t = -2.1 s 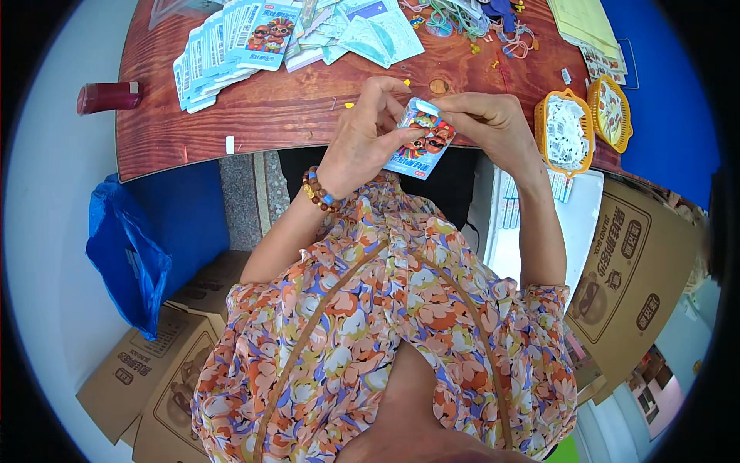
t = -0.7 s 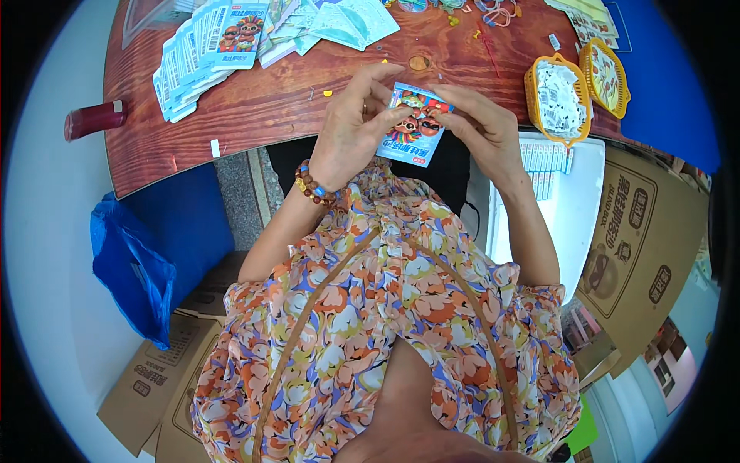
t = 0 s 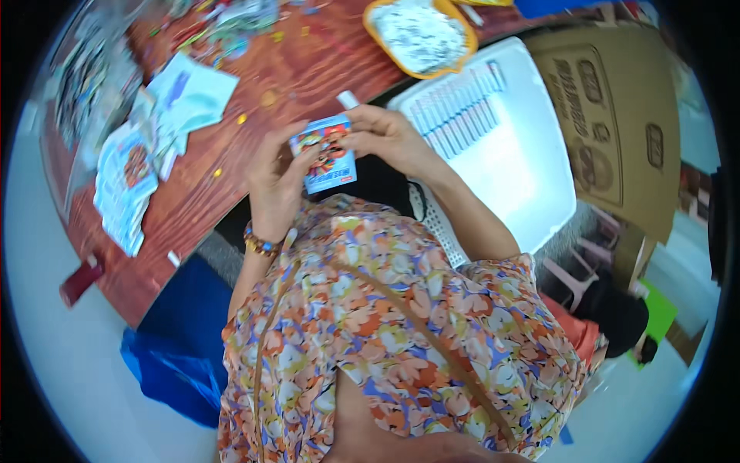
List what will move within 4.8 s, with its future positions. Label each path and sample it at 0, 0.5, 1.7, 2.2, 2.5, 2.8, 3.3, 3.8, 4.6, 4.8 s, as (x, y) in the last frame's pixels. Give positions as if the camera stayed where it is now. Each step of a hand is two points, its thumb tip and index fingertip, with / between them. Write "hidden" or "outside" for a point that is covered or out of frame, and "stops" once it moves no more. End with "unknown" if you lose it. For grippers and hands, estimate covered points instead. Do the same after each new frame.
blue cartoon-printed box: (326, 154) (524, 115) (495, 78) stops
blue cartoon-printed box: (135, 167) (135, 167) (144, 160) (144, 179) (192, 176) (204, 143) (214, 145) (235, 162) (245, 187) (251, 187)
left hand: (317, 149)/(309, 122) (344, 180)/(336, 139) (157, 165)/(122, 173) (135, 191)/(132, 197) (182, 170)/(170, 172) (239, 151)/(179, 139) (242, 135)/(198, 130) (244, 159)/(201, 136) (264, 173)/(229, 146) (270, 175)/(234, 147)
right hand: (342, 141)/(329, 128) (527, 109)/(527, 113) (551, 67)/(556, 52) (225, 98)/(212, 94) (194, 127)/(193, 125) (216, 110)/(218, 110) (241, 120)/(228, 93) (256, 117)/(239, 108) (251, 122)/(240, 120) (262, 125)/(251, 122)

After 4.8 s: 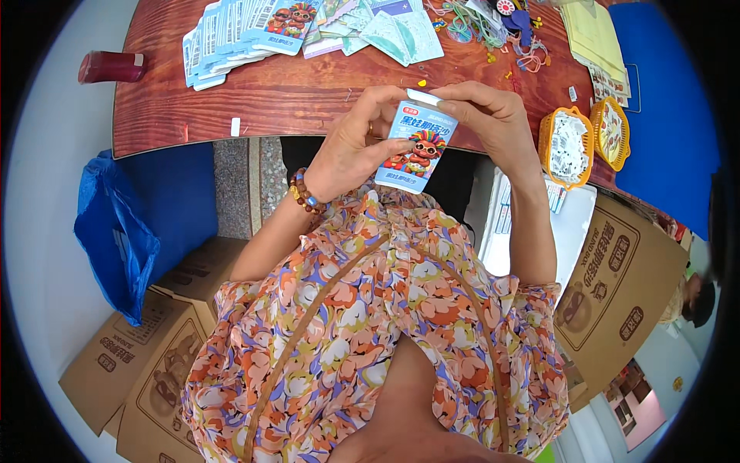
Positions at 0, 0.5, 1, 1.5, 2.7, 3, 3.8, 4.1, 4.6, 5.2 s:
blue cartoon-printed box: (416, 146) (413, 148) (416, 155) (418, 159) (363, 74) (370, 68) (398, 78) (403, 76) (394, 82) (389, 67)
pale green card packet: (390, 37) (390, 37) (390, 37) (390, 37) (390, 37) (442, 45) hidden hidden hidden hidden
left hand: (411, 145)/(403, 97) (410, 146)/(396, 95) (415, 155)/(417, 110) (415, 147)/(413, 115) (377, 105)/(340, 54) (375, 98)/(345, 48) (390, 109)/(377, 51) (395, 107)/(382, 52) (393, 114)/(371, 62) (403, 100)/(393, 54)
right hand: (446, 107)/(436, 95) (445, 120)/(434, 106) (445, 139)/(434, 118) (448, 137)/(438, 119) (428, 47)/(444, 42) (483, 52)/(478, 43) (445, 63)/(436, 48) (433, 83)/(422, 73) (489, 17)/(493, 18) (516, 22)/(501, 21)

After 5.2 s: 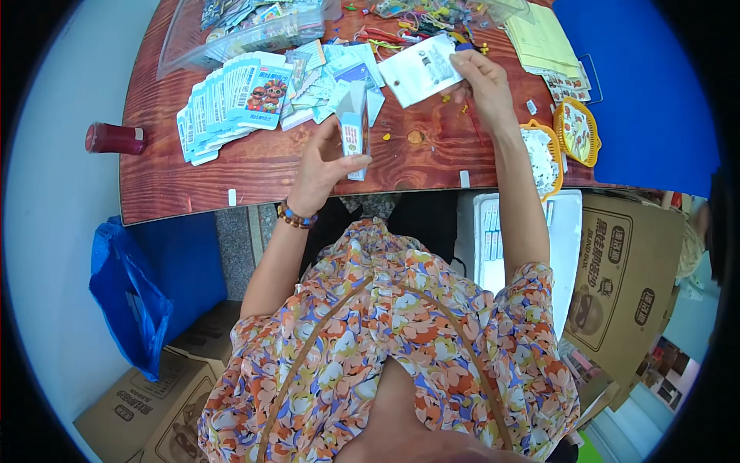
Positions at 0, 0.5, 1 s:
blue cartoon-printed box: (353, 130) (336, 128) (359, 128)
white printed sachet: (421, 69) (378, 121) (390, 120)
left hand: (368, 157)/(355, 116) (323, 151)/(346, 113) (358, 150)/(364, 124)
right hand: (455, 58)/(443, 61) (404, 154)/(389, 140) (404, 121)/(403, 104)

